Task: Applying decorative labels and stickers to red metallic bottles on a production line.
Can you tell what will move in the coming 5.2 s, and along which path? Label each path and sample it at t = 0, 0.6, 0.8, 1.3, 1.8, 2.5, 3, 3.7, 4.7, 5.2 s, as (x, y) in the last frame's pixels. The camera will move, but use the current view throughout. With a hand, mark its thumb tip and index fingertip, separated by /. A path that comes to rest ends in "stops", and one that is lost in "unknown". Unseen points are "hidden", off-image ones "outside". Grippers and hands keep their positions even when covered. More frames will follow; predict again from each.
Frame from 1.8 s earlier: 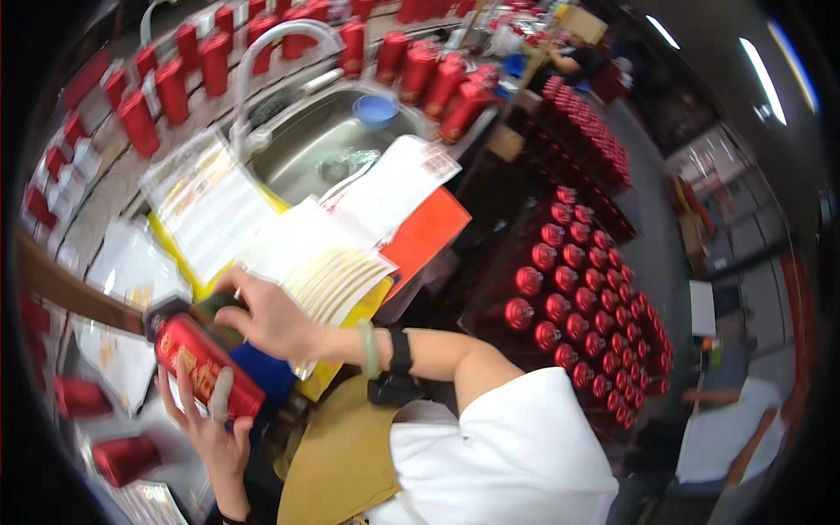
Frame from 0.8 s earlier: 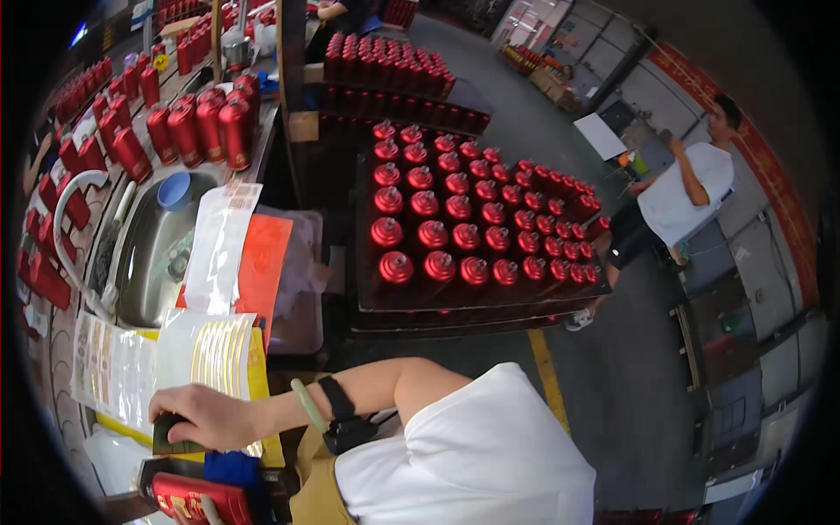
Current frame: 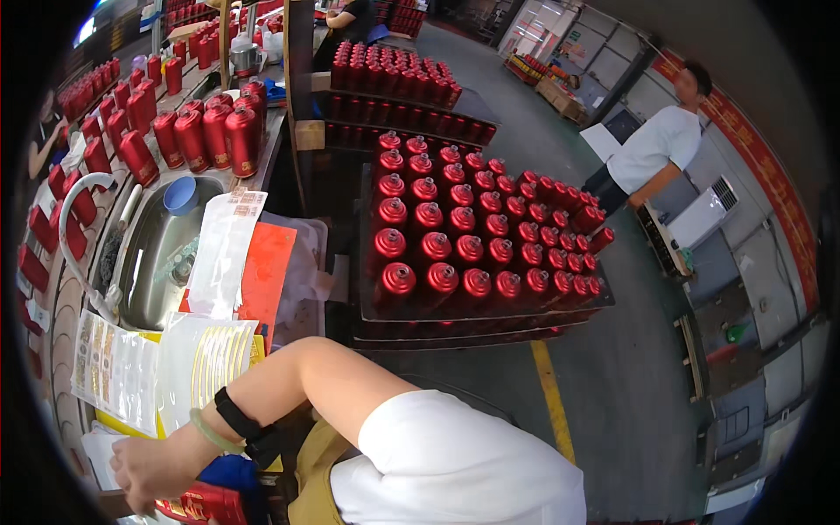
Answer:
red bottle with gold characters: (206, 504) (168, 499) (195, 497) (205, 500) (205, 500) (206, 502) (218, 491) (196, 509) (196, 509) (192, 501)
dark green scraper card: hidden hidden hidden hidden (186, 499) hidden hidden (153, 421) (141, 410) (135, 404)
left hand: (236, 513)/(194, 473) (226, 504)/(183, 471) (224, 499)/(181, 465) (222, 500)/(177, 471) (216, 524)/(168, 494) (223, 507)/(192, 462) (215, 496)/(185, 445) outside outside (196, 500)/(177, 504)
right hand: (153, 508)/(148, 499) outside/(191, 518) (161, 497)/(159, 498) (187, 514)/(182, 508) (195, 502)/(181, 496) (531, 253)/(539, 237) (570, 243)/(570, 237) (164, 447)/(148, 423) (170, 511)/(161, 507) (135, 399)/(118, 386)

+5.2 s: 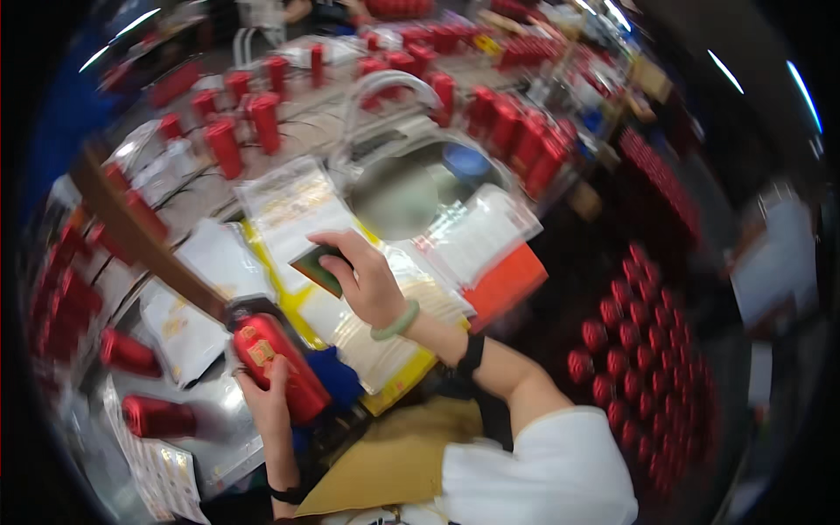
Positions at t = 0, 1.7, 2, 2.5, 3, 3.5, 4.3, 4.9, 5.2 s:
dark green scraper card: (322, 268) (273, 288) (276, 364) (330, 253) hidden hidden hidden (345, 355) (342, 357)
gold decal with green emblem: hidden hidden hidden hidden (314, 219) (371, 211) (275, 340) (307, 389) (305, 390)
left hand: (267, 361)/(239, 343) (220, 383)/(222, 362) (228, 400)/(233, 375) (327, 411)/(284, 367) (229, 410)/(218, 370) (207, 417)/(208, 379) (250, 349)/(262, 324) (279, 403)/(260, 383) (278, 403)/(260, 380)
right hand: (325, 264)/(320, 242) (281, 300)/(259, 283) (288, 352)/(273, 345) (314, 246)/(316, 235) (345, 221)/(336, 210) (388, 217)/(403, 212) (272, 320)/(303, 318) (322, 375)/(332, 371) (317, 378)/(320, 375)

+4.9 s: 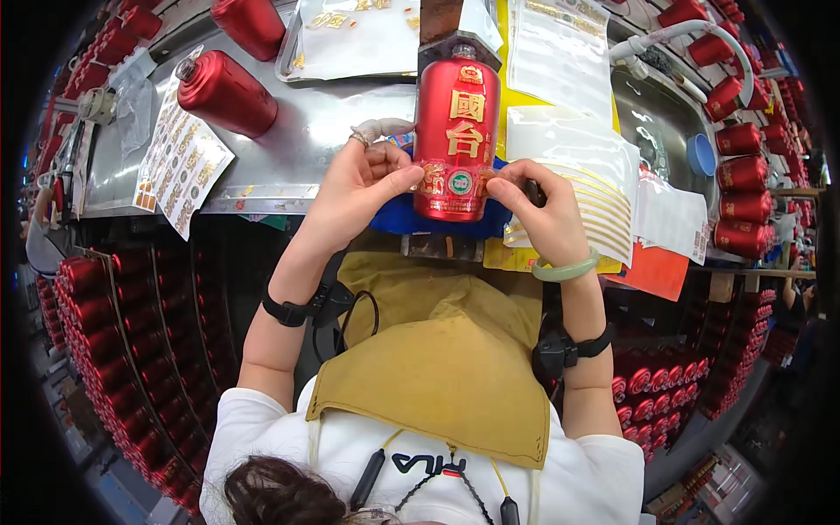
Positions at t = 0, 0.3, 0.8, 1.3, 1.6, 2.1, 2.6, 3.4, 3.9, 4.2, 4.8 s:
dark green scraper card: (532, 192) (525, 190) (484, 152) (521, 188) stops
gold decal with green emblem: (458, 182) (453, 181) (408, 140) (445, 175) (455, 183) stops
left hand: (415, 168)/(409, 130) (411, 166)/(409, 127) (351, 122)/(366, 116) (404, 162)/(407, 127) (412, 171)/(408, 134) stops
right hand: (490, 185)/(498, 191) (485, 183)/(482, 182) (450, 160)/(461, 150) (485, 178)/(482, 182) (490, 182)/(488, 189) stops

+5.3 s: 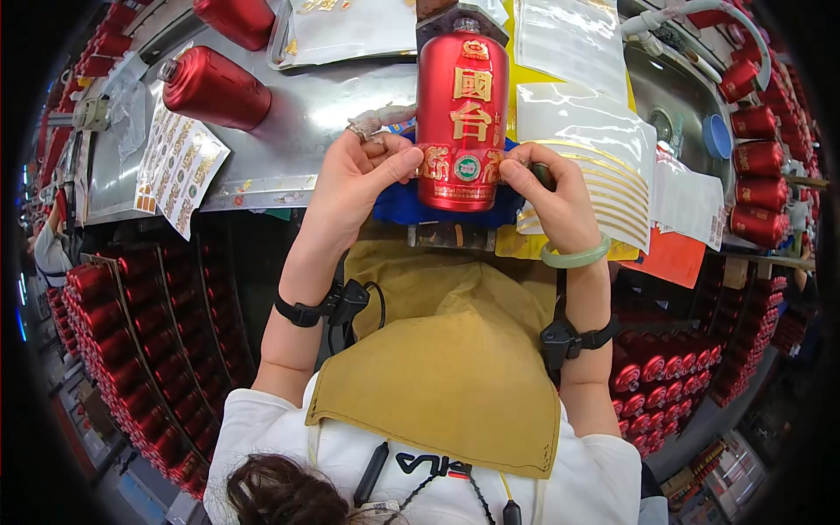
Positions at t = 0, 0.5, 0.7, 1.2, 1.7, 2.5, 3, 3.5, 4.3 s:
dark green scraper card: (539, 175) (540, 174) (540, 175) (540, 174) (559, 159) (535, 184) (536, 164) (555, 143) (527, 178)
gold decal with green emblem: (466, 168) (465, 167) (466, 168) (467, 168) (473, 166) (452, 165) (450, 160) (467, 161) (468, 164)
left hand: (418, 153)/(411, 116) (419, 152)/(409, 115) (419, 152)/(410, 112) (421, 153)/(410, 113) (409, 155)/(403, 116) (456, 204)/(439, 136) (438, 200)/(419, 134) (484, 219)/(496, 162) (450, 185)/(425, 101)
right hand: (501, 166)/(501, 172) (500, 164)/(500, 169) (500, 165)/(500, 170) (502, 166)/(506, 170) (556, 155)/(553, 131) (471, 207)/(508, 111) (488, 164)/(500, 120) (560, 128)/(558, 105) (532, 159)/(529, 139)

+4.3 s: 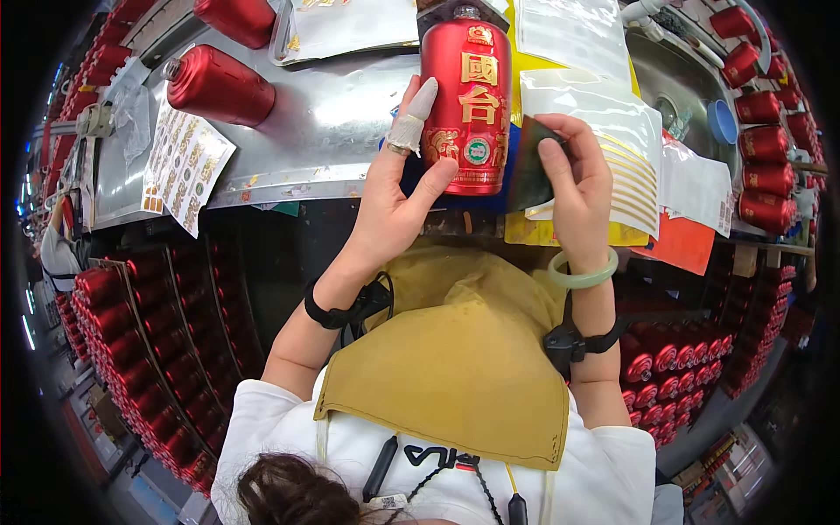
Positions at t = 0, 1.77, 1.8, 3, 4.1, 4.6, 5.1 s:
dark green scraper card: (534, 164) (517, 170) (513, 170) (571, 52) (438, 196) (439, 175) (493, 119)
gold decal with green emblem: (475, 151) (470, 151) (468, 151) (479, 150) (458, 150) (435, 146) (450, 145)
left hand: (458, 172)/(429, 90) (475, 191)/(426, 82) (471, 185)/(424, 82) (461, 190)/(463, 151) (479, 184)/(427, 102) (467, 180)/(417, 97) (469, 177)/(416, 91)
right hand: (539, 145)/(535, 125) (518, 147)/(518, 127) (515, 145)/(516, 125) (560, 53)/(570, 35) (492, 174)/(480, 166) (488, 164)/(481, 159) (507, 160)/(502, 148)

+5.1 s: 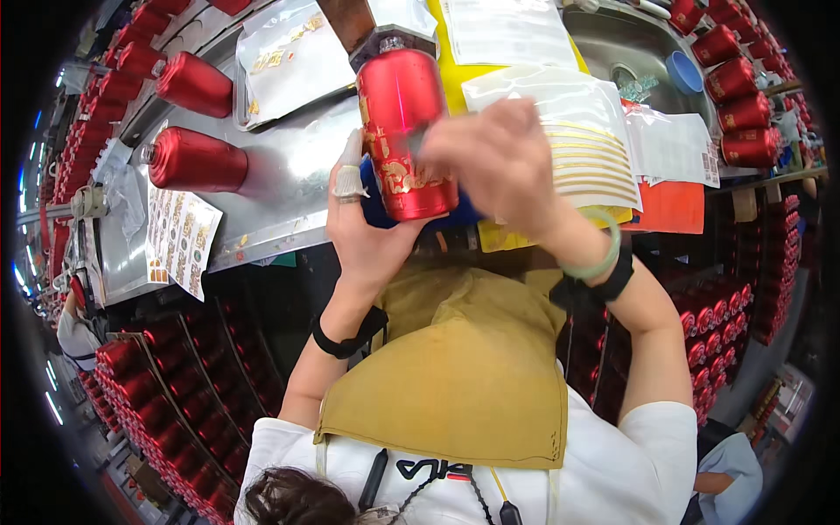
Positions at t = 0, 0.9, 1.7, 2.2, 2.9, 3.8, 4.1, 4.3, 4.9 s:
red bottle with gold characters: (407, 133) (367, 131) (401, 132) (401, 133) (408, 130) (402, 133) (414, 127) (383, 133) (402, 126)
dark green scraper card: (423, 142) hidden (431, 173) (552, 57) hidden (499, 207) (496, 211) (450, 213) (485, 203)
gold decal with green emblem: (400, 175) (357, 162) (392, 177) (439, 167) (419, 171) (420, 170) (424, 169) (393, 176) (412, 168)
thin gold strip sticker: hidden hidden hidden hidden (519, 37) (431, 210) (437, 208) (400, 216) (423, 208)
left hand: (428, 198)/(355, 134) (388, 188)/(343, 141) (426, 201)/(360, 137) (412, 204)/(418, 159) (413, 205)/(375, 154) (412, 212)/(365, 151) (415, 209)/(373, 149) (382, 213)/(348, 159) (400, 206)/(407, 201)
right hand: (447, 175)/(437, 166) (403, 147)/(414, 138) (439, 170)/(434, 164) (547, 43)/(553, 33) (521, 55)/(523, 53) (452, 205)/(466, 204) (451, 205)/(464, 201) (424, 209)/(444, 207) (442, 208)/(459, 202)

